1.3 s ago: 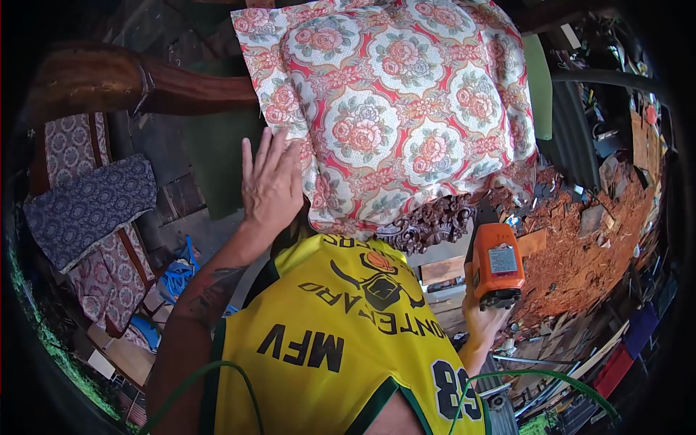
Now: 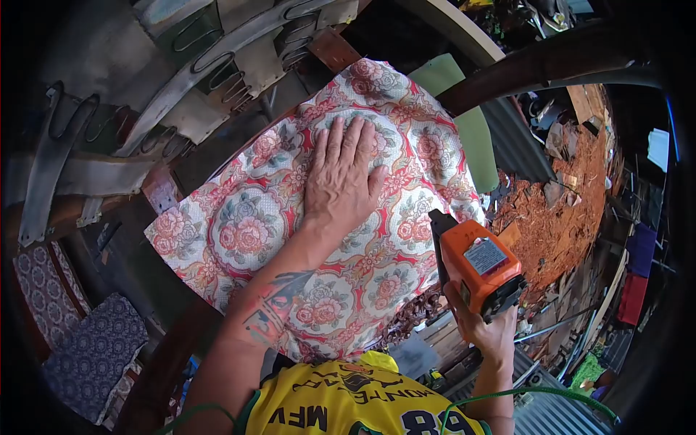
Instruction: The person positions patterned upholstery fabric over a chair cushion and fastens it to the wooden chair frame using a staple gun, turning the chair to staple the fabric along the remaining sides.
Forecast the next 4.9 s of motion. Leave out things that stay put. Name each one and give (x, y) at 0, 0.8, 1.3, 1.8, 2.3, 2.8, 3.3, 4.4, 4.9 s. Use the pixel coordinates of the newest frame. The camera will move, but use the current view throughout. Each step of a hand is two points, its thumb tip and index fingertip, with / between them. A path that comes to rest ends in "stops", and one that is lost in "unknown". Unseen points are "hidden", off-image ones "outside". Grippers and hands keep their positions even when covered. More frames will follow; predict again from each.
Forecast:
orange pneumatic staple gun: (476, 268) (468, 248) (456, 225) (482, 350) (482, 357) (474, 367) (468, 365) (425, 142) (402, 106)
red and white floral upholstery fabric: (332, 217) (326, 212) (319, 220) (345, 250) (359, 273) (353, 271) (337, 251) (315, 194) (307, 181)
left hand: (380, 167)/(368, 122) (383, 153)/(362, 113) (373, 150)/(360, 113) (354, 202)/(335, 161) (338, 285)/(319, 257) (335, 280)/(319, 250) (369, 217)/(363, 173) (348, 168)/(358, 125) (350, 136)/(349, 103)
right hand: (445, 295)/(454, 292) (438, 269)/(454, 248) (425, 252)/(433, 222) (458, 367)/(468, 354) (463, 370)/(469, 362) (454, 379)/(460, 370) (444, 375)/(451, 366) (401, 160)/(410, 152) (381, 115)/(384, 120)

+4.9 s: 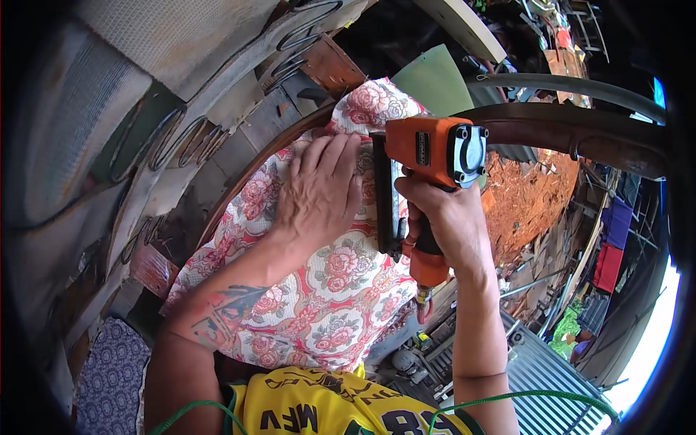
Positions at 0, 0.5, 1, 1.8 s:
left hand: (356, 181)/(353, 139) (341, 135)/(326, 103) (359, 182)/(369, 172) (359, 192)/(362, 157)
right hand: (404, 181)/(404, 180) (400, 179)/(401, 177) (403, 193)/(402, 172) (405, 188)/(408, 194)

